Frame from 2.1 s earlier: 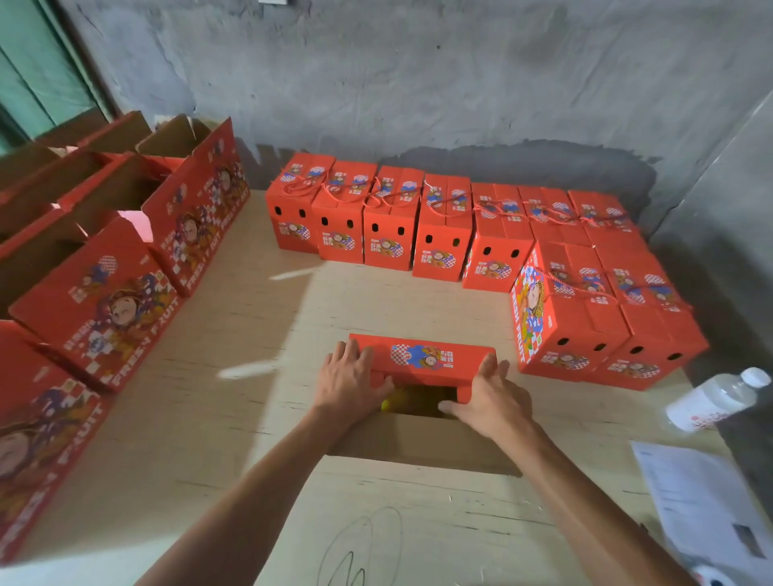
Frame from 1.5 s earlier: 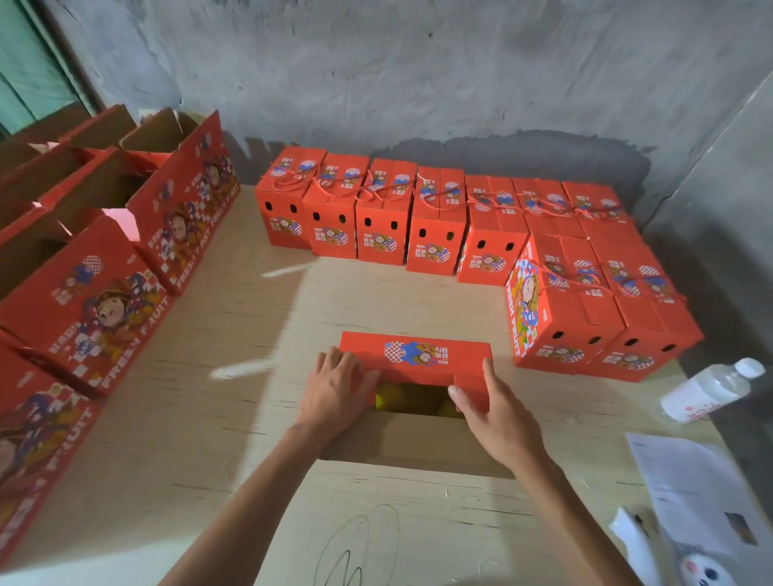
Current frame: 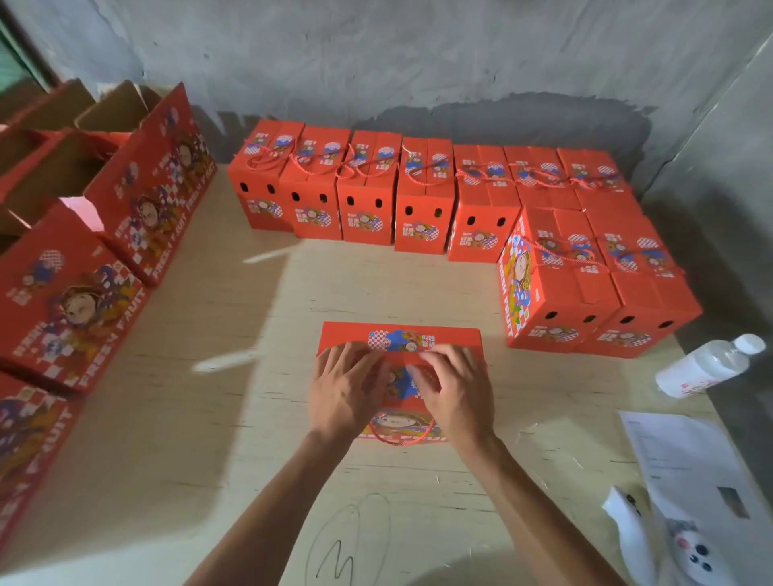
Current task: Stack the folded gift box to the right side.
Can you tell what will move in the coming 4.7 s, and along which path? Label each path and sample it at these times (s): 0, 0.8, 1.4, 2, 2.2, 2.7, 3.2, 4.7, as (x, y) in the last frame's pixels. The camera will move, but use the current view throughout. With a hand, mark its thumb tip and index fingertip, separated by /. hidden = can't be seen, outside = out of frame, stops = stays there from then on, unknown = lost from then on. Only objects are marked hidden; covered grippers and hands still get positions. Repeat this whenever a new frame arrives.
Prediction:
red fruit gift box: (400, 378) (402, 380) (401, 380) (401, 380) (398, 376) (386, 378) (369, 377) (454, 285)
left hand: (384, 362)/(379, 357) (375, 357)/(343, 347) (349, 353)/(344, 361) (343, 349)/(340, 363) (328, 324)/(319, 329) (367, 364)/(352, 373) (346, 355)/(326, 377) (447, 254)/(442, 219)
right hand: (412, 363)/(426, 356) (437, 359)/(444, 355) (455, 359)/(466, 349) (470, 363)/(474, 351) (458, 369)/(481, 347) (441, 360)/(466, 386) (394, 368)/(396, 369) (453, 168)/(447, 186)

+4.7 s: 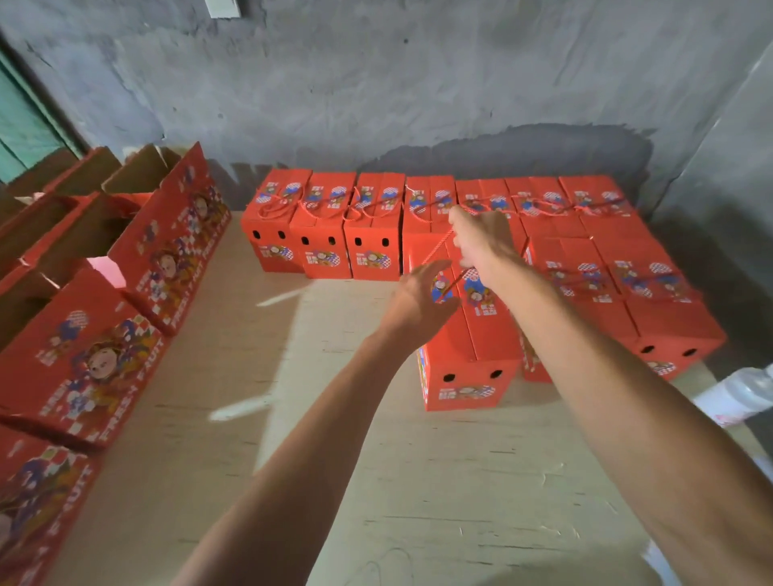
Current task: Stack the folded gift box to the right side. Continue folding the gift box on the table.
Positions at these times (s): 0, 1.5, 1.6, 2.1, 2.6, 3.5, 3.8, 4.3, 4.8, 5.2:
red fruit gift box: (464, 324) (503, 306) stops
red fruit gift box: (39, 501) (39, 501) (39, 501) (39, 501) (39, 501) outside outside (136, 502) (350, 462) (383, 461)
left hand: (454, 297)/(446, 262) (515, 313)/(489, 280) (513, 295)/(491, 274) (429, 302)/(418, 281) (143, 404)/(131, 383) outside outside (102, 511)/(118, 515) (360, 494)/(378, 487) (403, 519)/(403, 516)
right hand: (453, 214)/(449, 231) (512, 229)/(514, 243) (509, 237)/(522, 244) (428, 274)/(434, 263) (138, 383)/(153, 358) outside outside (158, 460)/(188, 433) (378, 467)/(417, 448) (411, 462)/(472, 407)

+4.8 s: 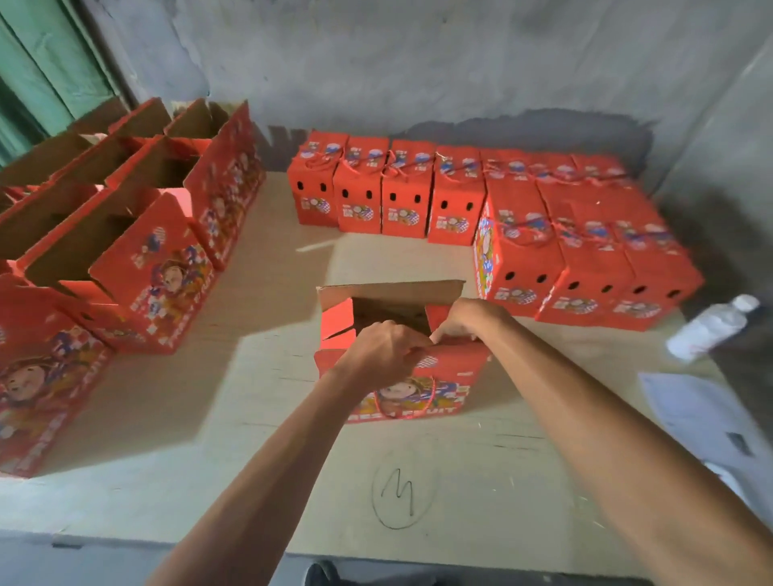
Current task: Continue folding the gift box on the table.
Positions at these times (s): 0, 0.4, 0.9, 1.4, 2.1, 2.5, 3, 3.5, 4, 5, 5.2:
red fruit gift box: (399, 353) (424, 355) (425, 359) (424, 364) stops
left hand: (425, 346)/(437, 345) (456, 366)/(455, 367) (372, 338)/(366, 338) (378, 339)/(371, 316) (399, 342)/(380, 315) (374, 337)/(366, 315) (369, 332)/(366, 326) (363, 337)/(367, 330) (361, 342)/(364, 334) (384, 353)/(369, 345) (382, 342)/(372, 347)
right hand: (429, 344)/(457, 337) (455, 342)/(500, 311) (492, 334)/(495, 338) (488, 337)/(505, 301) (476, 330)/(488, 314) (470, 345)/(484, 321) (473, 349)/(487, 326) (480, 348)/(486, 325) (488, 344)/(485, 330) (458, 352)/(486, 340) (458, 354)/(483, 339)

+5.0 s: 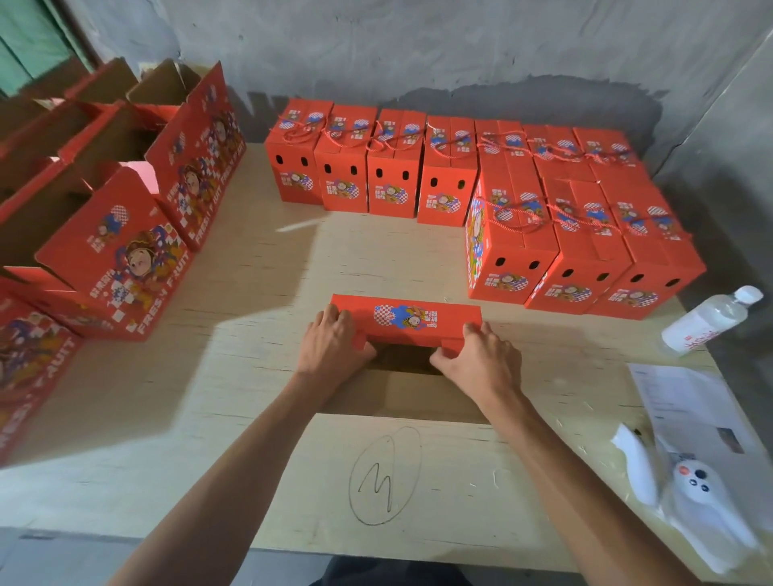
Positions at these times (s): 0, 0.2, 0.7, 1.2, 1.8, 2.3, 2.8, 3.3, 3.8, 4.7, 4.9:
red fruit gift box: (405, 359) (405, 359) (401, 356) (407, 355) (401, 353) (404, 353) (402, 353) (402, 352) (402, 342) (341, 347) (339, 350)
left hand: (361, 347)/(345, 338) (358, 336)/(348, 341) (296, 376)/(337, 351) (356, 338)/(351, 307) (374, 341)/(374, 328) (381, 328)/(375, 333) (367, 317)/(352, 326) (355, 317)/(342, 325) (357, 291)/(343, 309) (325, 312)/(315, 349) (321, 319)/(301, 355)
right hand: (440, 348)/(471, 334) (439, 350)/(467, 333) (484, 391)/(471, 358) (466, 339)/(469, 321) (436, 330)/(439, 334) (436, 329)/(444, 335) (471, 332)/(472, 328) (478, 332)/(476, 327) (460, 330)/(482, 317) (391, 348)/(401, 388) (363, 341)/(365, 343)

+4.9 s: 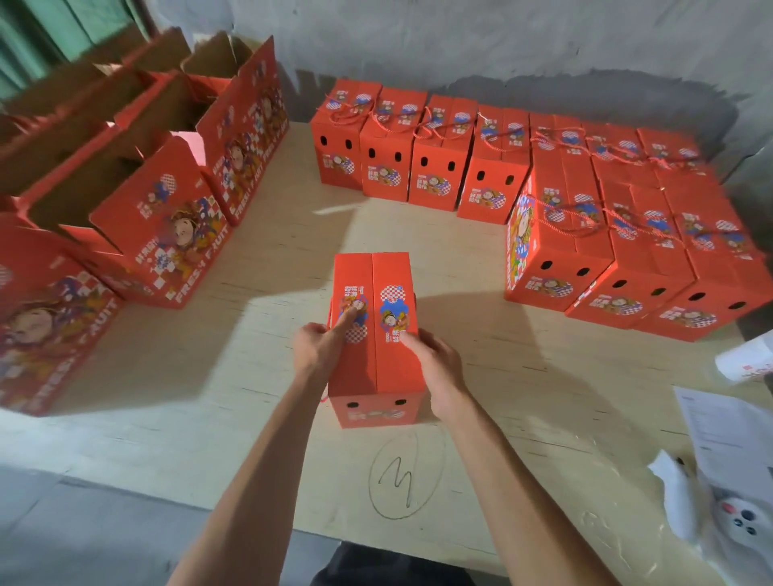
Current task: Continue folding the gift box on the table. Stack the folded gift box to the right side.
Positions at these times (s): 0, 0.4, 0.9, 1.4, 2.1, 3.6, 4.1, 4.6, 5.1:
red fruit gift box: (376, 340) (376, 339) (374, 345) (393, 342) (468, 247) (495, 230) stops
left hand: (360, 306)/(336, 340) (342, 278)/(342, 304) (347, 278)/(360, 282) (375, 287)/(391, 288) (475, 194)/(469, 211) (513, 204)/(509, 187) (509, 203)/(510, 188) (478, 196)/(479, 184) (325, 257)/(325, 244)
right hand: (401, 334)/(402, 335) (394, 311)/(398, 321) (345, 291)/(336, 301) (389, 241)/(393, 260) (480, 143)/(483, 154) (497, 143)/(494, 153) (499, 141)/(497, 158) (483, 149)/(491, 161) (327, 219)/(340, 227)

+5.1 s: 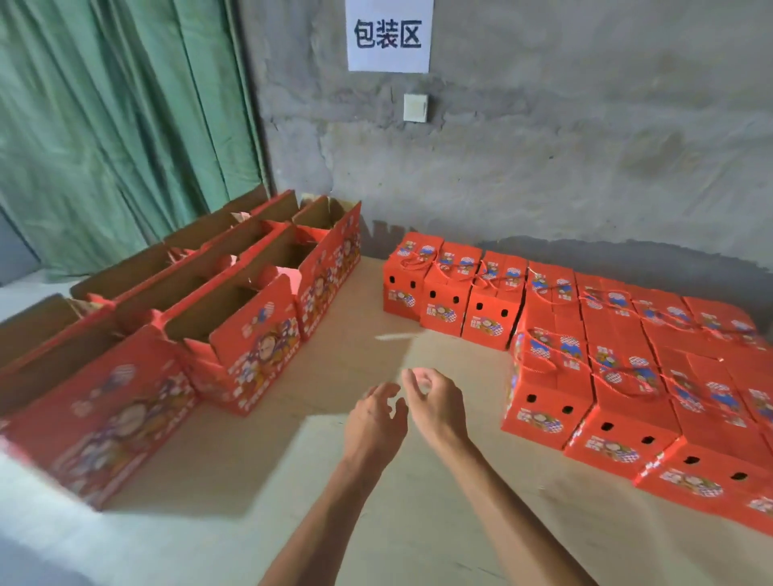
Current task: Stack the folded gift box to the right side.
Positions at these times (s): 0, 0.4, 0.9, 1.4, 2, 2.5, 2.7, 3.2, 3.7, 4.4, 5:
red fruit gift box: (236, 338) (236, 338) (236, 338) (261, 350) (275, 363) (337, 398) (383, 423) (486, 483) (487, 483) (483, 485) (473, 480)
left hand: (401, 400)/(400, 387) (286, 410)/(291, 409) (217, 352)/(215, 340) (241, 318)/(238, 300) (267, 330)/(264, 345) (339, 382)/(335, 398) (388, 417)/(389, 432) (526, 515)/(533, 531) (495, 489)/(504, 493) (415, 411)/(447, 425) (468, 448)/(465, 444)
right hand: (408, 369)/(415, 373) (292, 378)/(303, 376) (216, 345)/(226, 341) (248, 318)/(244, 310) (278, 312)/(279, 304) (363, 359)/(374, 347) (420, 385)/(438, 376) (588, 485)/(606, 486) (600, 482)/(587, 490) (574, 461)/(576, 486) (583, 482)/(585, 499)

